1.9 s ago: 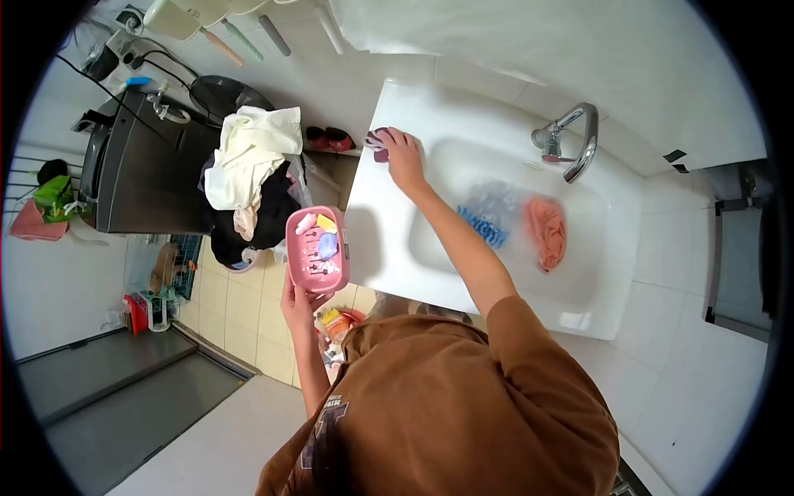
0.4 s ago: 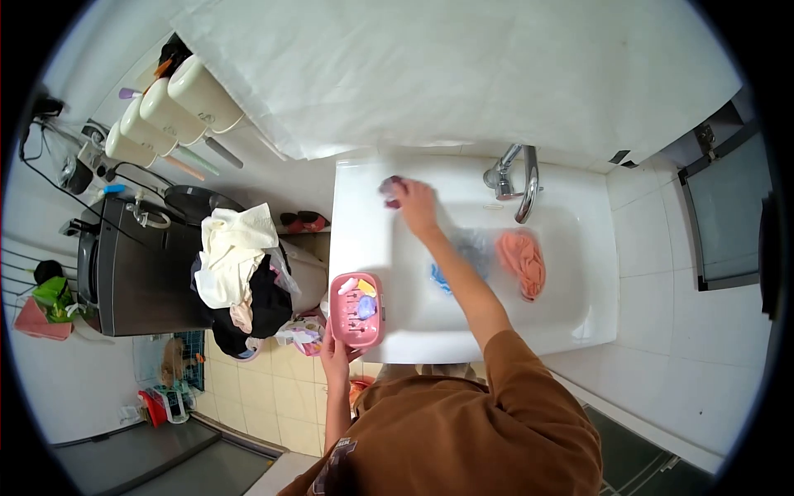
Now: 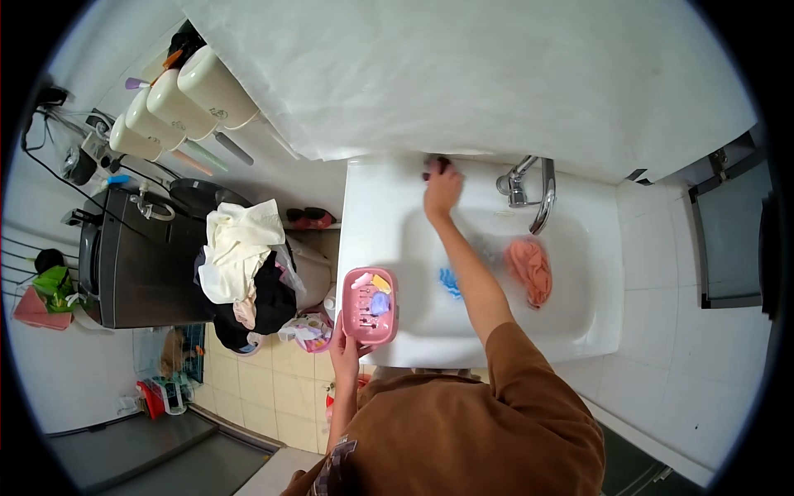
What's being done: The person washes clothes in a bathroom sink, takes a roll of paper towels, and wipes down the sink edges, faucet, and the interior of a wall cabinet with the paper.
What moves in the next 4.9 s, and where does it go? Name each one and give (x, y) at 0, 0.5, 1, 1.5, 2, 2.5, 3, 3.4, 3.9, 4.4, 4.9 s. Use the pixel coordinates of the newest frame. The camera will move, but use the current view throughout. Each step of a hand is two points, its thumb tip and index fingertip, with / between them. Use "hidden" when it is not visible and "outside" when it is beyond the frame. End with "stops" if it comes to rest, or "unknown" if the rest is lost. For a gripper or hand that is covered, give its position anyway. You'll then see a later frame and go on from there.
pink soap dish with soaps: (370, 305) (361, 290) (377, 296) (378, 300) (377, 304) (380, 307) (373, 299) (362, 291) stops
maroon cloth with white trim: (435, 167) (418, 275) (470, 288) (470, 288) (470, 288) (483, 281) (502, 287) stops
blue patterned cloth: (450, 283) (450, 283) (450, 283) (450, 283) (450, 283) (450, 283) (450, 283) (482, 303) (485, 300) (445, 331) hidden
left hand: (350, 329)/(344, 312) (345, 313)/(339, 300) (360, 322)/(354, 305) (362, 328)/(355, 311) (361, 330)/(354, 314) (366, 331)/(359, 315) (360, 327)/(351, 312) (352, 320)/(340, 305) (356, 318)/(348, 313) (434, 294)/(447, 299) (436, 291)/(448, 295)
right hand: (435, 177)/(437, 163) (424, 283)/(424, 262) (452, 342)/(451, 323) (448, 331)/(452, 328) (465, 306)/(469, 285) (477, 301)/(474, 280) (493, 290)/(503, 279) (490, 296)/(487, 291) (483, 290)/(482, 285) (457, 310)/(452, 303) (440, 308)/(447, 308)

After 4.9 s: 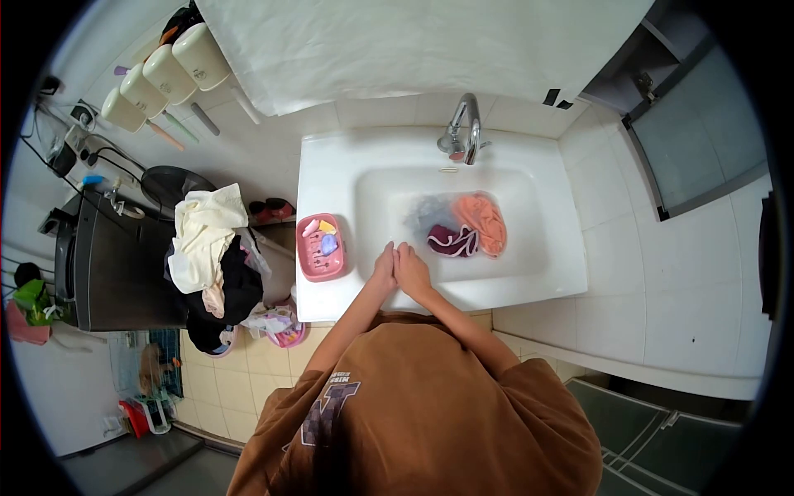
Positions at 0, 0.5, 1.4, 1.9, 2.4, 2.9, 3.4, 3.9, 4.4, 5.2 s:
blue patterned cloth: hidden hidden (430, 259) (400, 275) (389, 228) (366, 178) (394, 274) (449, 256) stops
left hand: (390, 243)/(403, 247) (384, 250)/(397, 256) (386, 270)/(396, 260) (373, 282)/(380, 272) (373, 278)/(378, 267) (369, 281)/(373, 274) (373, 278)/(377, 276) (418, 274)/(425, 270) (448, 259)/(458, 233) (450, 191)/(453, 189)
right hand: (394, 254)/(402, 256) (392, 255)/(396, 261) (436, 270)/(435, 257) (408, 285)/(403, 279) (388, 238)/(389, 228) (367, 181)/(373, 174) (404, 277)/(393, 272) (466, 281)/(464, 264) (498, 273)/(497, 259) (478, 156)/(479, 151)

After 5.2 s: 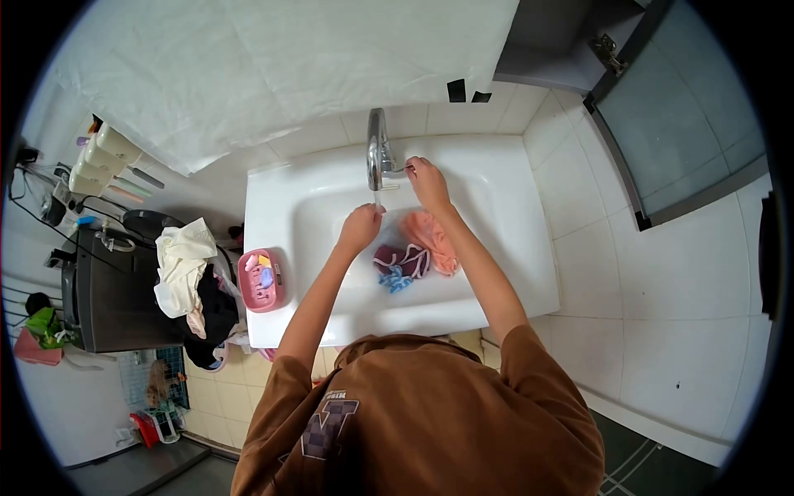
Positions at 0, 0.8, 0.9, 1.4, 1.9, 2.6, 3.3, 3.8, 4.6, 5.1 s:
white paper towel roll: hidden hidden hidden hidden hidden hidden hidden hidden (607, 242) (631, 273)
left hand: (377, 215)/(382, 212) (365, 230)/(367, 227) (361, 241)/(364, 236) (373, 294)/(373, 286) (456, 374)/(462, 372) (554, 440)/(559, 438) (625, 380)/(630, 364) (627, 328)/(630, 313) (625, 322)/(627, 313) (633, 326)/(631, 317)
right hand: (407, 172)/(409, 166) (375, 211)/(371, 212) (389, 191)/(389, 192) (396, 171)/(396, 176) (478, 365)/(479, 359) (547, 454)/(551, 450) (607, 367)/(609, 365) (625, 300)/(622, 297) (602, 257)/(603, 246) (637, 267)/(632, 251)

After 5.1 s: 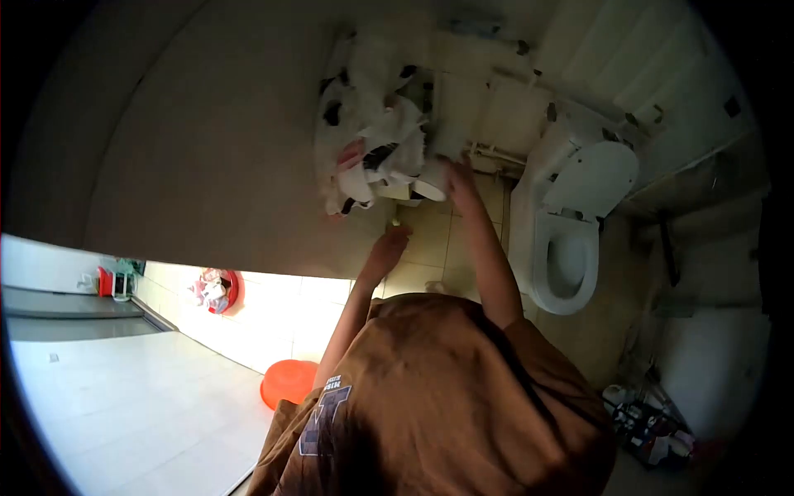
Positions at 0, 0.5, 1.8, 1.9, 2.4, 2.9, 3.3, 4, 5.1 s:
white paper towel roll: (434, 176) (366, 311) (180, 255) (182, 244) (143, 195) (143, 211) (149, 202) hidden (144, 211)
crumpled paper towel piece: hidden hidden hidden hidden (138, 183) (192, 157) (181, 168) (170, 164) (163, 164)
left hand: (404, 240)/(409, 230) (329, 299)/(350, 305) (168, 262)/(183, 252) (171, 248)/(184, 240) (133, 196)/(148, 191) (135, 209)/(147, 202) (141, 201)/(155, 195) unknown
right hand: (434, 164)/(444, 150) (357, 320)/(365, 283) (138, 211)/(138, 221) (140, 200)/(137, 211) (137, 174)/(144, 165) (186, 176)/(188, 164) (182, 176)/(184, 165) (165, 180)/(167, 169) (160, 181)/(160, 169)

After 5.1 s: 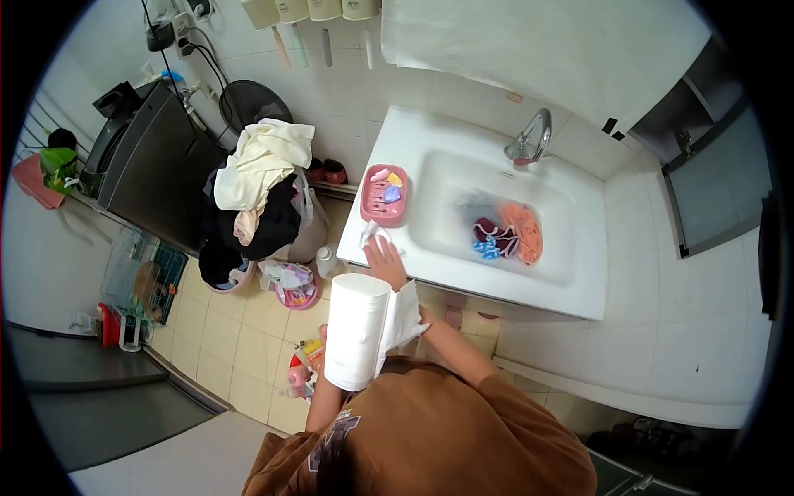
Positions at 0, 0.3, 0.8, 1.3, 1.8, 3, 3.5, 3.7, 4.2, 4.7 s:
white paper towel roll: (356, 331) (351, 329) (361, 305) hidden hidden hidden hidden hidden (257, 164) (243, 167)
crumpled paper towel piece: (376, 238) (372, 249) (469, 218) (460, 132) (414, 129) (412, 142) (397, 141) (404, 143) (294, 131) (305, 159)
left hand: (315, 324)/(355, 313) (313, 322)/(347, 308) (328, 291)/(364, 281) unknown
right hand: (365, 267)/(368, 245) (374, 280)/(371, 259) (467, 238)/(469, 224) (444, 142)/(452, 133) (418, 145)/(412, 134) (422, 153)/(412, 143) (413, 154)/(398, 147) (422, 153)/(408, 146) (304, 131)/(299, 124) (311, 161)/(308, 152)

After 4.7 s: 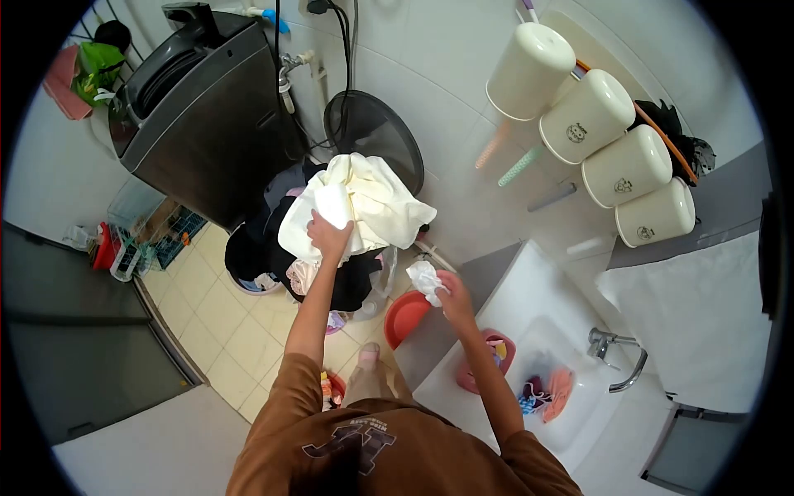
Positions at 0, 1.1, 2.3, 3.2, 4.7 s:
pink soap dish with soaps: (488, 360) (488, 360) (488, 360) (488, 360) (451, 348)
white paper towel roll: (331, 207) (367, 304) (330, 220) stops
crumpled paper towel piece: (426, 280) (432, 260) hidden (557, 320) (528, 262)
long paper towel sheet: hidden (407, 293) (396, 314) (428, 368) (433, 410)
left hand: (352, 226)/(311, 209) (343, 299)/(361, 289) (344, 243)/(328, 226) (446, 346)/(438, 339) (432, 366)/(425, 352)
right hand: (433, 289)/(433, 272) (437, 250)/(419, 259) (420, 300)/(405, 276) (551, 323)/(566, 313) (518, 283)/(525, 266)

